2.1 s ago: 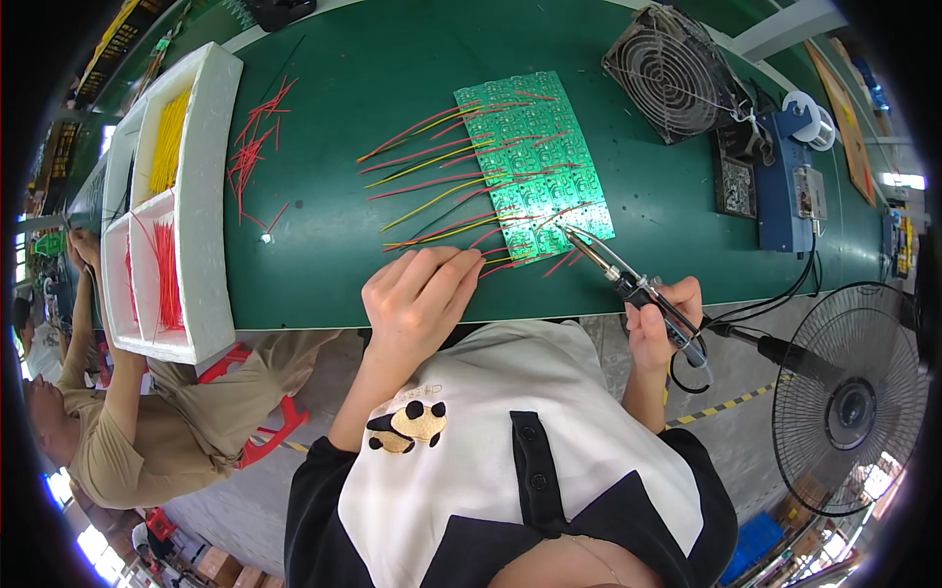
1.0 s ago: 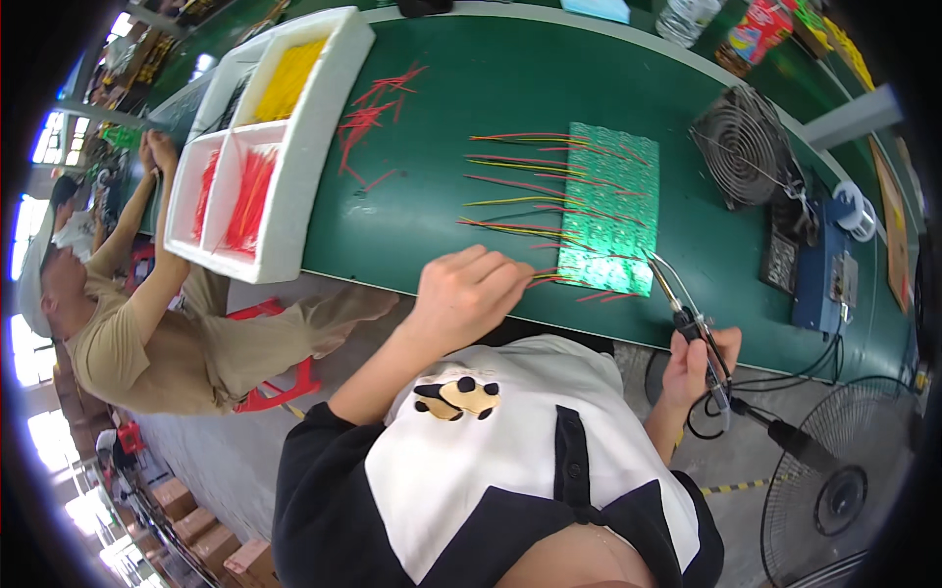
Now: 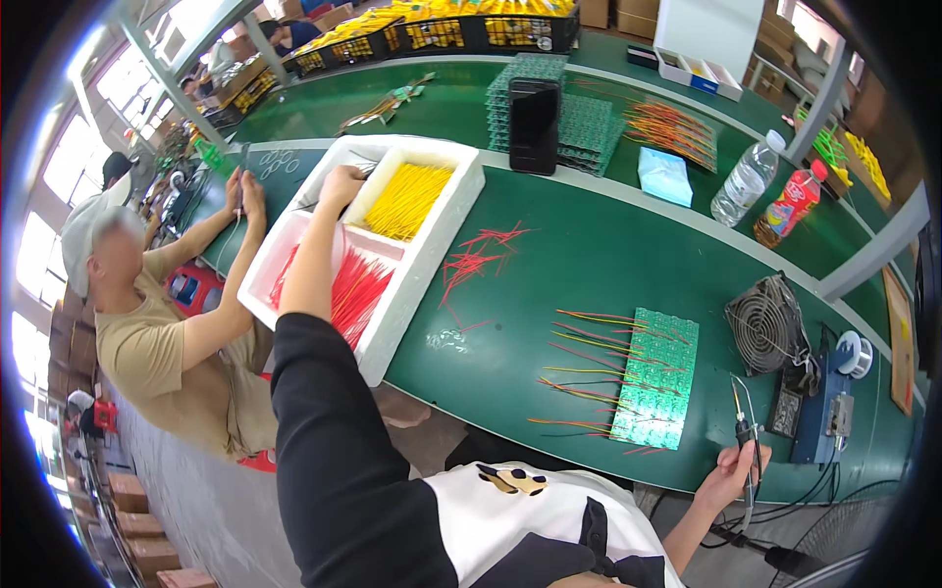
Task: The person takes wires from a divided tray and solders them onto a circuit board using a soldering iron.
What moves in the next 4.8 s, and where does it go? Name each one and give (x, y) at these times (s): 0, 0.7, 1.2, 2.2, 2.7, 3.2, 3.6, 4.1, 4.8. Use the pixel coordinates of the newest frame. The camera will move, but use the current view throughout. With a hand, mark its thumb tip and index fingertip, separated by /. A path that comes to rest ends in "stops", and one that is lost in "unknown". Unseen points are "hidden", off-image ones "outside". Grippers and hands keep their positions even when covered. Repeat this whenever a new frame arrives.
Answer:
soldering iron with solder feed tube: (746, 437) (751, 436) (753, 435) (750, 438) (747, 437) (749, 423) (739, 416) (692, 426) (694, 425)
green circuit board with wires: (656, 378) (656, 378) (656, 378) (656, 378) (656, 378) (658, 385) (663, 405) stops
bunch of black wires: hidden (352, 174) (349, 178) (363, 170) (476, 214) (639, 294) (623, 341) (618, 372) (623, 373)
left hand: (364, 181)/(361, 181) (348, 153)/(350, 152) (345, 152)/(347, 151) (370, 180)/(362, 181) (324, 140)/(320, 145) (651, 299)/(643, 301) (639, 339)/(644, 335) (623, 361)/(641, 352) (619, 363)/(642, 353)
right hand: (756, 443)/(746, 456) (763, 444)/(753, 460) (764, 444)/(754, 460) (763, 446)/(753, 461) (754, 445)/(751, 452) (746, 434)/(751, 440) (736, 425)/(744, 424) (689, 438)/(700, 436) (695, 436)/(704, 439)

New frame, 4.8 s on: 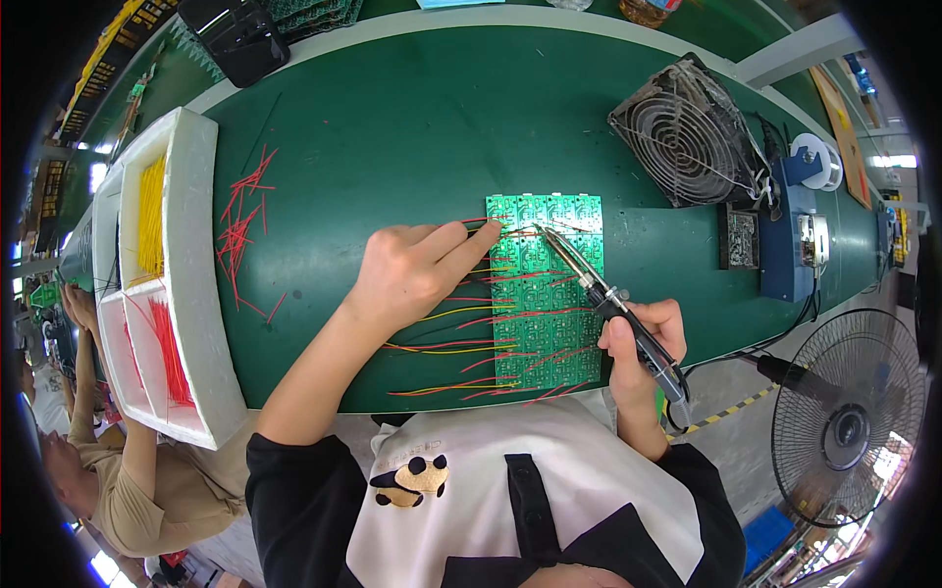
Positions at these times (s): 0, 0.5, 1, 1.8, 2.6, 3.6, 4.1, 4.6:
soldering iron with solder feed tube: (608, 301) (609, 301) (610, 301) (611, 301) hidden (607, 309) (671, 315) (689, 279)
left hand: (463, 253)/(488, 229) (474, 243)/(488, 228) (475, 247)/(488, 228) (473, 239)/(486, 228) (480, 237)/(484, 231) (477, 240)/(493, 227) (479, 240)/(493, 229) (471, 251)/(479, 233)

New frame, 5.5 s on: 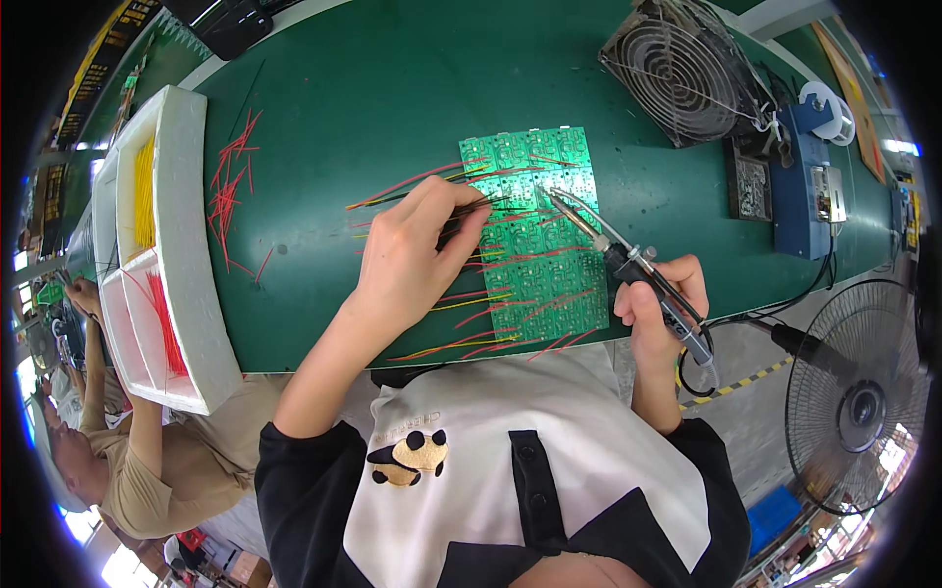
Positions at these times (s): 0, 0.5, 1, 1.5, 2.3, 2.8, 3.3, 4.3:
soldering iron with solder feed tube: (629, 265) (619, 274) (618, 276) (618, 275) (634, 276) (627, 279) stops
bunch of black wires: (458, 219) (453, 223) (455, 229) (461, 229) (470, 228) (470, 239) (469, 244) (470, 248)
left hand: (476, 217)/(472, 204) (474, 216)/(472, 208) (475, 217)/(475, 209) (478, 221)/(478, 212) (478, 221)/(479, 216) stops
right hand: (633, 288)/(650, 275) (624, 293)/(643, 283) (626, 296)/(644, 286) (629, 295)/(644, 286) (645, 290)/(660, 285) (638, 297)/(653, 292) stops

